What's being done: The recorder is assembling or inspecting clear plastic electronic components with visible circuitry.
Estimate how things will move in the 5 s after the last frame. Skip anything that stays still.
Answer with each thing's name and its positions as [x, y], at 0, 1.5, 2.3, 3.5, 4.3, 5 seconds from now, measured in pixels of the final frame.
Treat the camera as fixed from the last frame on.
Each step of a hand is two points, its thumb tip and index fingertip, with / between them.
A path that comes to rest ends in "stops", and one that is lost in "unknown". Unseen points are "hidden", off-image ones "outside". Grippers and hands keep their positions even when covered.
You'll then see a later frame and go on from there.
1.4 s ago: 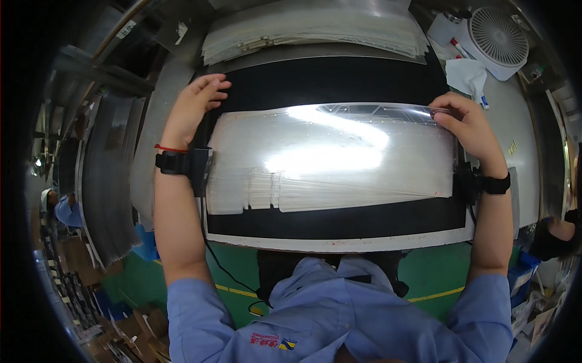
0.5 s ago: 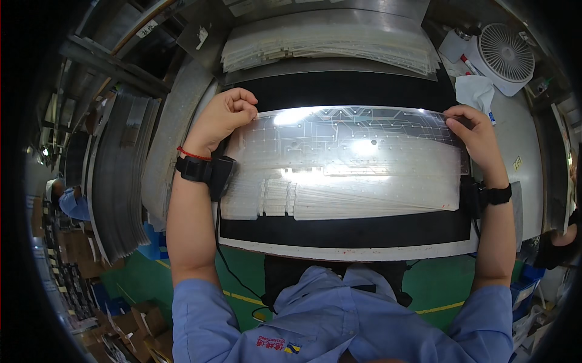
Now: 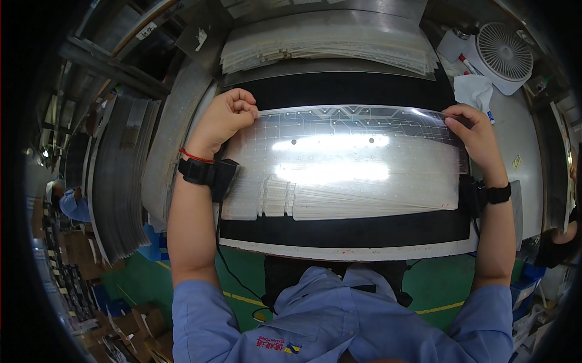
clear plastic circuit sheet: [351, 142] [351, 139] [327, 48] hidden hidden hidden
clear plastic circuit sheet: hidden hidden hidden [353, 151] [353, 126] [340, 119]
left hand: [256, 113]/[255, 104] [251, 97]/[255, 96] [201, 77]/[216, 67] [217, 83]/[223, 84] [239, 95]/[246, 96] [225, 93]/[230, 92]
right hand: [449, 121]/[444, 113] [450, 119]/[445, 113] [457, 103]/[454, 94] [441, 129]/[439, 125] [444, 118]/[441, 118] [440, 167]/[437, 160]

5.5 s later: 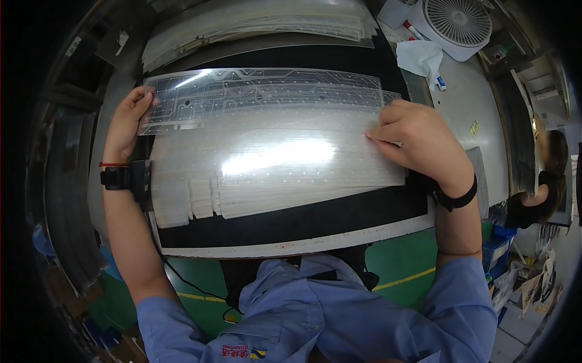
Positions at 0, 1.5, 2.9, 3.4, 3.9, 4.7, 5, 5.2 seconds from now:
left hand: [150, 94]/[156, 91] [148, 93]/[157, 91] [162, 98]/[173, 94] [156, 99]/[163, 94] [157, 99]/[163, 93] unknown
right hand: [383, 142]/[388, 139] [369, 131]/[385, 119] [396, 85]/[390, 83] [386, 131]/[391, 126] [387, 137]/[393, 133] stops

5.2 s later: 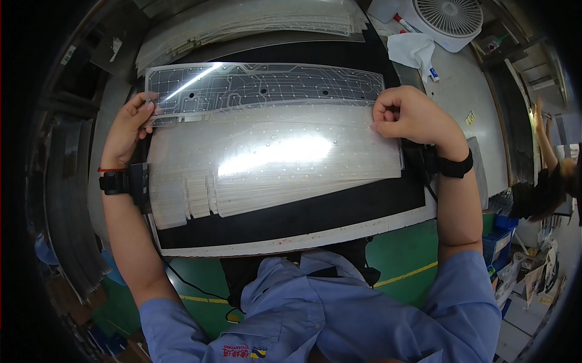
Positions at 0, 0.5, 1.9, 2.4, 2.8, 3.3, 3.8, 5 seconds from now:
clear plastic circuit sheet: [263, 92] [264, 91] [263, 91] [263, 91] [264, 90] [238, 30] hidden hidden
clear plastic circuit sheet: hidden hidden hidden hidden hidden hidden [268, 129] [276, 113]
left hand: [152, 103]/[158, 98] [152, 104]/[158, 98] [152, 105]/[158, 97] [152, 105]/[157, 97] [152, 105]/[158, 99] [128, 90]/[137, 78] [140, 88]/[152, 82] [199, 255]/[229, 241]
right hand: [380, 129]/[386, 126] [382, 129]/[387, 128] [383, 129]/[388, 126] [381, 126]/[391, 123] [375, 130]/[390, 116] [390, 92]/[385, 75] [383, 93]/[381, 87] [378, 94]/[375, 87]

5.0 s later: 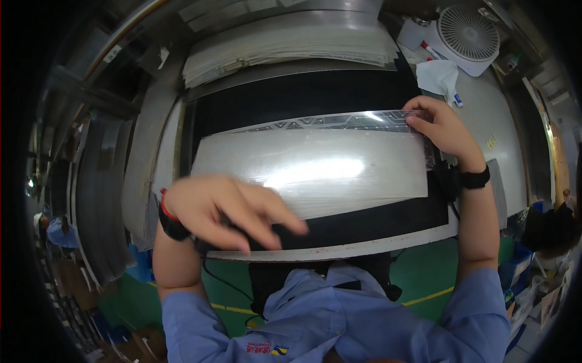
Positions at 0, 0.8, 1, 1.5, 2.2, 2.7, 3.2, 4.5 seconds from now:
clear plastic circuit sheet: [318, 134] [314, 117] [312, 109] [312, 78] [308, 83] [309, 80] [311, 95] [313, 88]
left hand: [247, 253]/[280, 241] [207, 107]/[216, 108] [200, 103]/[209, 102] [191, 101]/[195, 97] [194, 99]/[200, 93] [198, 99]/[206, 94] [202, 105]/[206, 91] [205, 106]/[203, 96]
right hand: [409, 121]/[407, 115] [415, 103]/[410, 99] [418, 96]/[413, 93] [435, 90]/[430, 82] [440, 84]/[435, 84] [440, 85]/[434, 85] [440, 92]/[435, 86] [435, 90]/[429, 85]

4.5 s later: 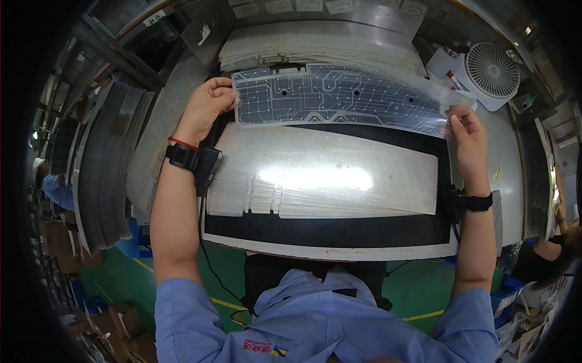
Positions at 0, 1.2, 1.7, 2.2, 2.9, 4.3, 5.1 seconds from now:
clear plastic circuit sheet: hidden hidden hidden hidden hidden [324, 159] [348, 130]
left hand: [235, 93]/[234, 83] [234, 91]/[233, 86] [234, 92]/[233, 85] [231, 88]/[232, 86] [224, 83]/[229, 78] [217, 76]/[226, 72] [241, 92]/[257, 97]
right hand: [455, 117]/[450, 112] [455, 116]/[451, 109] [455, 116]/[450, 107] [455, 116]/[451, 107] [455, 120]/[452, 111] [425, 156]/[423, 146] [442, 122]/[439, 119]

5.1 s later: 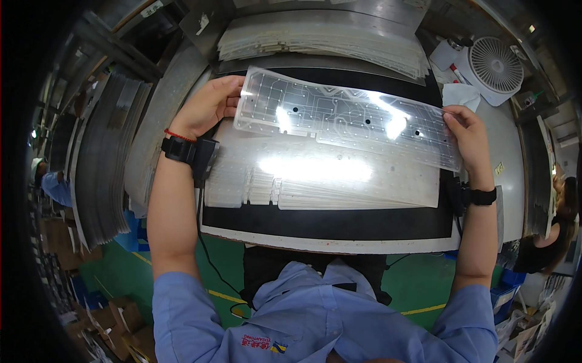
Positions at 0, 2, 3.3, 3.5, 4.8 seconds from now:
clear plastic circuit sheet: [350, 120] [351, 124] [361, 115] [346, 118] hidden
right hand: [445, 115]/[442, 111] [389, 193]/[384, 178] [463, 118]/[469, 119] [481, 105]/[480, 93] [428, 135]/[426, 133]

